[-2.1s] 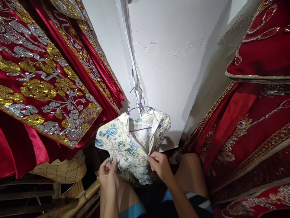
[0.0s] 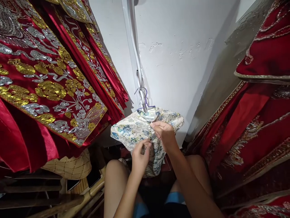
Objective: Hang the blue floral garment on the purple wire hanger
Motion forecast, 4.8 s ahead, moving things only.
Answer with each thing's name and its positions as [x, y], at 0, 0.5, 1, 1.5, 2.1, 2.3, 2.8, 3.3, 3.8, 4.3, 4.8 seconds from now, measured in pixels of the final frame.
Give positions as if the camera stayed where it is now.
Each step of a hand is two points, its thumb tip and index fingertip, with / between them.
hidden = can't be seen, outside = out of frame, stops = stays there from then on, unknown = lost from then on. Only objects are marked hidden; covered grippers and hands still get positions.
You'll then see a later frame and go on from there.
blue floral garment: [146, 136] [147, 137] [153, 147] [163, 148] [161, 178] [152, 165] [145, 151] [146, 154] [158, 147] [152, 146] [156, 140]
purple wire hanger: [146, 110] [146, 110] [146, 110] [146, 110] [146, 110] [146, 110] [146, 110] [154, 119] [152, 118] [147, 116] [153, 108]
left hand: [149, 144]/[150, 142] [130, 118]/[131, 117] [126, 150]/[124, 152] [159, 154]/[161, 157] [147, 183]/[138, 187] [131, 169]/[128, 176] [113, 143]/[116, 140] [126, 123]/[128, 120] [123, 123]/[122, 125] [120, 123]/[119, 130] [142, 106]/[135, 115]
right hand: [151, 124]/[151, 126] [151, 132]/[151, 136] [165, 148]/[166, 152] [165, 149]/[160, 153] [165, 161]/[164, 162] [160, 136]/[156, 131] [161, 128]/[166, 132] [167, 133]/[164, 128] [186, 116]/[183, 120] [186, 116]/[178, 118] [198, 109]/[193, 109]

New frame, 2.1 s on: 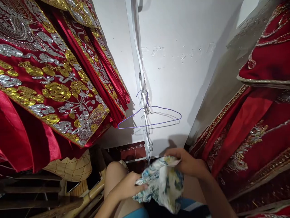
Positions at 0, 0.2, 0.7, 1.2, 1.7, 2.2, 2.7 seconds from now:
blue floral garment: [162, 182] [153, 168] [146, 153] [147, 156] [159, 150] [154, 149] [158, 142]
purple wire hanger: [149, 117] [149, 117] [149, 117] [159, 120] [156, 119] [149, 118] [156, 110]
left hand: [148, 187]/[139, 191] [132, 172]/[129, 179] [115, 145]/[117, 142] [128, 125]/[130, 122] [125, 125]/[123, 127] [122, 125]/[121, 132] [144, 108]/[137, 117]
right hand: [167, 164]/[166, 166] [162, 139]/[158, 134] [163, 130]/[168, 135] [168, 136]/[165, 131] [188, 119]/[185, 123] [189, 119]/[180, 121] [200, 112]/[195, 112]

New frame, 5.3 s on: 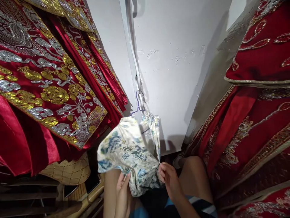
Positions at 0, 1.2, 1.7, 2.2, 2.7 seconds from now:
blue floral garment: [134, 154] [142, 143] [140, 139] [154, 154] [157, 176]
left hand: [130, 174]/[133, 167] [140, 144]/[141, 136] [104, 131]/[106, 130] [138, 151]/[140, 154] [152, 169]/[155, 172]
right hand: [159, 163]/[160, 175] [146, 126]/[144, 132] [148, 147]/[149, 155] [156, 161]/[158, 170] [154, 169]/[154, 167]

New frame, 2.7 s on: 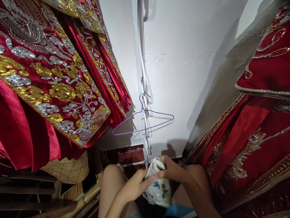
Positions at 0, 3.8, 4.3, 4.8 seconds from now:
blue floral garment: [158, 182] [130, 176] [149, 153] [140, 151]
purple wire hanger: [144, 122] [139, 152] [147, 121] [148, 123]
right hand: [155, 174]/[154, 172] [182, 142]/[176, 146] [187, 122]/[182, 124] unknown

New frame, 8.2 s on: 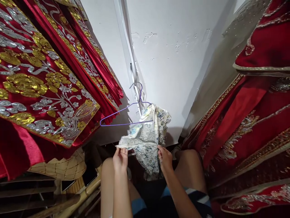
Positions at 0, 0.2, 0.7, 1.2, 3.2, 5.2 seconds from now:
blue floral garment: [149, 142] [151, 143] [157, 151] [153, 164] [148, 144] [133, 152]
purple wire hanger: [135, 114] [135, 114] [135, 114] [135, 114] [142, 113] [140, 117]
left hand: [119, 144]/[119, 147] [124, 144]/[125, 145] [157, 152]/[161, 144] [138, 164]/[129, 171] [113, 123]/[112, 123] unknown
right hand: [157, 145]/[158, 150] [165, 146]/[165, 149] [158, 148]/[154, 153] [163, 142]/[162, 143] unknown

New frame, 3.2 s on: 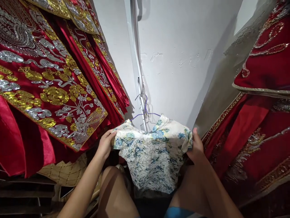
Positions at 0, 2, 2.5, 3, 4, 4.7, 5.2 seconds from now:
blue floral garment: [152, 154] [136, 162] [135, 158] [135, 157] [147, 146] [143, 145] [145, 147]

